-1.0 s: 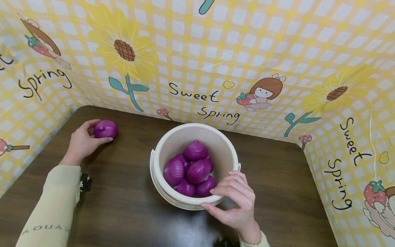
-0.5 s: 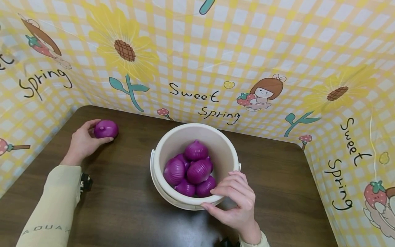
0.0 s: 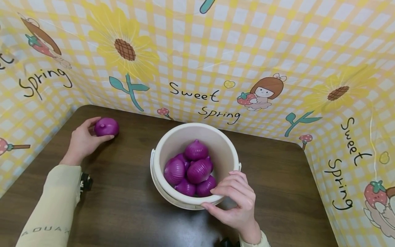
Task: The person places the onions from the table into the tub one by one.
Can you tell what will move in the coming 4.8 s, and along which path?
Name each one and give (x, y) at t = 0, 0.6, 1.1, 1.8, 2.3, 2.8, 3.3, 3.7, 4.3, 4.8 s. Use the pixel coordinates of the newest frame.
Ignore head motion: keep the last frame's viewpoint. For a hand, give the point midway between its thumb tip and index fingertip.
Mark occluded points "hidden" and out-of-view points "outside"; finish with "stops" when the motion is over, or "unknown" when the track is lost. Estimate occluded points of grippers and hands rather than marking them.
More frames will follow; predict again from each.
purple onion: (107, 128) (111, 125) (116, 122) (123, 118) (128, 115) (133, 113) (141, 113) (149, 115) (164, 124) (174, 131)
left hand: (102, 126) (106, 124) (111, 122) (118, 119) (122, 117) (128, 116) (136, 116) (142, 119) (156, 127) (166, 135)

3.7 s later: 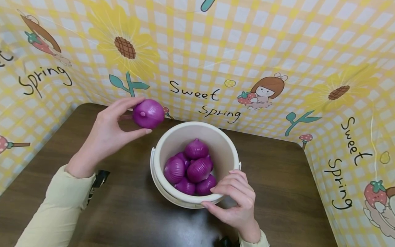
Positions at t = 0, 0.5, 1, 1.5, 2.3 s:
purple onion: (149, 114) (164, 123) (175, 130) (183, 140) (181, 148)
left hand: (142, 118) (156, 126) (166, 133) (175, 142) (175, 145)

